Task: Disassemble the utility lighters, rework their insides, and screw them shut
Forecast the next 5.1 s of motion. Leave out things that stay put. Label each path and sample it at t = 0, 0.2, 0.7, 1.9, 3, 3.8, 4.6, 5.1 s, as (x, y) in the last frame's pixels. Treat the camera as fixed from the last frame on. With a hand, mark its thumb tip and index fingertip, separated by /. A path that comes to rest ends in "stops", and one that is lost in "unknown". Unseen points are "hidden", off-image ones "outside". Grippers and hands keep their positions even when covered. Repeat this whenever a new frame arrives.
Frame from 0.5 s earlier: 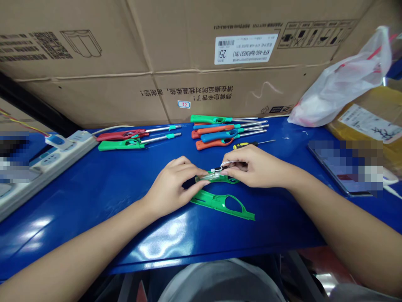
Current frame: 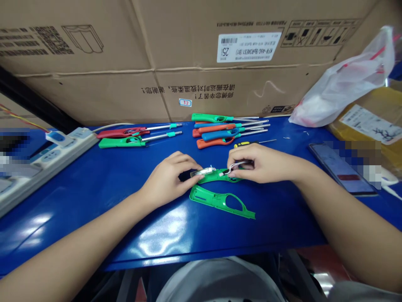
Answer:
green lighter shell half: (222, 201) (222, 201) (222, 201) (215, 193) (216, 192) (218, 192) (215, 186) (215, 186)
green lighter shell half: (216, 175) (217, 175) (214, 170) (213, 164) stops
metal lighter nozzle with wired igniter: (236, 165) (237, 171) (234, 176) (231, 168) (229, 168) (233, 164) (236, 183) (236, 184)
teal plastic trigger: (236, 176) (236, 176) (236, 176) (236, 176) (229, 185) (237, 175) stops
clear fuel tank: (202, 172) (203, 173) (197, 171) (193, 164) stops
left hand: (203, 175)/(204, 172) (205, 177)/(207, 172) (204, 175)/(206, 168) (208, 206)/(212, 190) (213, 202)/(216, 190) (213, 200)/(215, 189) (209, 197)/(209, 186) (209, 195)/(210, 187)
right hand: (231, 176)/(235, 176) (234, 180)/(234, 176) (231, 185)/(231, 185) (236, 164)/(241, 168) (243, 188)/(246, 193) (250, 165)/(249, 164) (253, 185)/(254, 190) (252, 186)/(252, 193)

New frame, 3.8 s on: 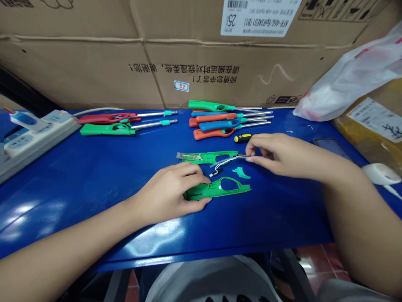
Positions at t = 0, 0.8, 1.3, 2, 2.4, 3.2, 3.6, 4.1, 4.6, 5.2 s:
metal lighter nozzle with wired igniter: (232, 159) (236, 179) (235, 180) (235, 179) (230, 179) (231, 182) (228, 183) (230, 182) (231, 184) (228, 183)
left hand: (209, 197)/(212, 185) (205, 193)/(206, 181) (206, 191)/(207, 182) (204, 191)/(207, 181) (204, 191)/(207, 181) (205, 193)/(214, 165) (205, 191)/(217, 169) (206, 192)/(214, 177) (205, 191)/(215, 177) (206, 189)/(216, 180)
right hand: (251, 160)/(250, 159) (254, 182)/(254, 186) (252, 182)/(252, 189) (245, 179)/(247, 181) (240, 179)/(242, 186) (232, 188)/(236, 187) (238, 185)/(238, 189) (245, 182)/(245, 186) (244, 186)/(243, 193) (233, 184)/(229, 184)

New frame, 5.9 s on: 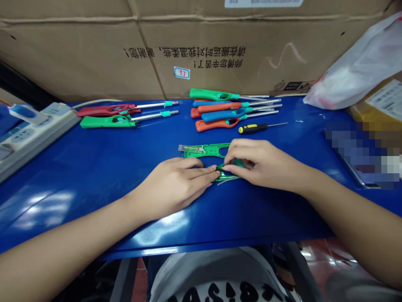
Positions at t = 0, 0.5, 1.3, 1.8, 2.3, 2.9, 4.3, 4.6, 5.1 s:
green lighter shell half: (220, 175) (215, 179) (214, 180) (213, 182) (211, 183) (209, 183) (209, 182) (210, 181) (209, 177)
metal lighter nozzle with wired igniter: (225, 175) (237, 178) (237, 178) (230, 180) (226, 181) (224, 181) (222, 182) (229, 179) (225, 176)
teal plastic trigger: hidden (238, 159) (229, 167) (224, 174) (220, 175) (218, 176) (217, 177) (219, 177) (216, 173)
right hand: (227, 166)/(228, 167) (241, 164)/(238, 160) (234, 170)/(237, 172) (236, 173)/(239, 179) (235, 175)/(238, 183) (234, 175)/(235, 183) (224, 177)/(230, 182) (224, 168)/(236, 171) (225, 169)/(234, 168)

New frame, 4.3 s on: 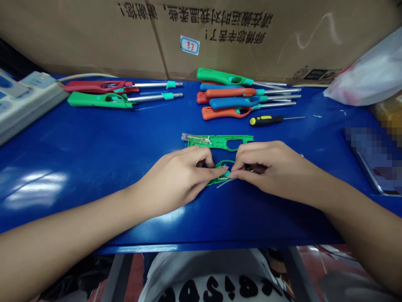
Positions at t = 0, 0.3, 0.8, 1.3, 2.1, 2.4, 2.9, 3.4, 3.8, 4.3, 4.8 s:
green lighter shell half: (216, 178) (217, 177) (216, 173) (218, 169) (217, 164) (212, 166) stops
metal lighter nozzle with wired igniter: (229, 178) (237, 176) (232, 171) (239, 168) (231, 167) (232, 165) stops
teal plastic trigger: (225, 173) (227, 173) (225, 169) (228, 167) (229, 158) stops
clear fuel tank: (196, 138) (196, 138) (196, 138) (196, 138) (196, 138) (197, 138) (196, 131) (205, 153) (209, 156) stops
left hand: (215, 176)/(229, 173) (215, 176)/(228, 173) (214, 172)/(223, 168) (211, 176)/(225, 166) (213, 170)/(224, 155) (189, 142)/(191, 138) (194, 136)/(199, 131) (208, 143)/(199, 160) (212, 147)/(196, 170) (209, 149)/(195, 170) (207, 148)/(194, 169)
right hand: (232, 173)/(237, 179) (233, 163)/(245, 168) (233, 164)/(242, 164) (244, 165)/(250, 166) (238, 168)/(237, 171) (241, 167)/(240, 169) (240, 168)/(241, 170) (238, 162)/(235, 166) (235, 158)/(234, 162) (233, 158)/(231, 164) (231, 160)/(233, 163)

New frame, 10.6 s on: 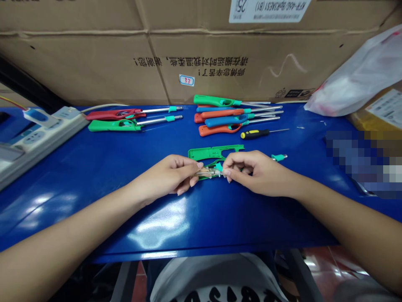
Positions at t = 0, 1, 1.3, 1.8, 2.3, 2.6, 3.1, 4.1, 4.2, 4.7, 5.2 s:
metal lighter nozzle with wired igniter: (225, 174) (226, 172) (226, 171) (226, 171) (227, 172) (226, 171) (226, 171) (235, 170) (235, 170) (235, 175) (234, 174)
clear fuel tank: (207, 172) (208, 171) (211, 170) (213, 170) (213, 169) (213, 167) (212, 168) (196, 171) stops
left hand: (208, 164)/(195, 185) (208, 163)/(195, 185) (209, 165)/(205, 181) (210, 170)/(211, 177) (212, 171)/(213, 173) (212, 170)/(212, 172) (211, 169)/(212, 173) (203, 173)/(209, 168) (203, 173)/(209, 168) (200, 174)/(202, 168) (189, 175)/(190, 176)
right hand: (225, 173)/(226, 180) (224, 168)/(230, 182) (223, 170)/(227, 182) (224, 169)/(229, 178) (226, 171)/(228, 175) (224, 169)/(225, 172) (223, 169)/(227, 175) (241, 158)/(238, 160) (241, 160)/(240, 162) (240, 172)/(242, 174) (239, 172)/(244, 173)

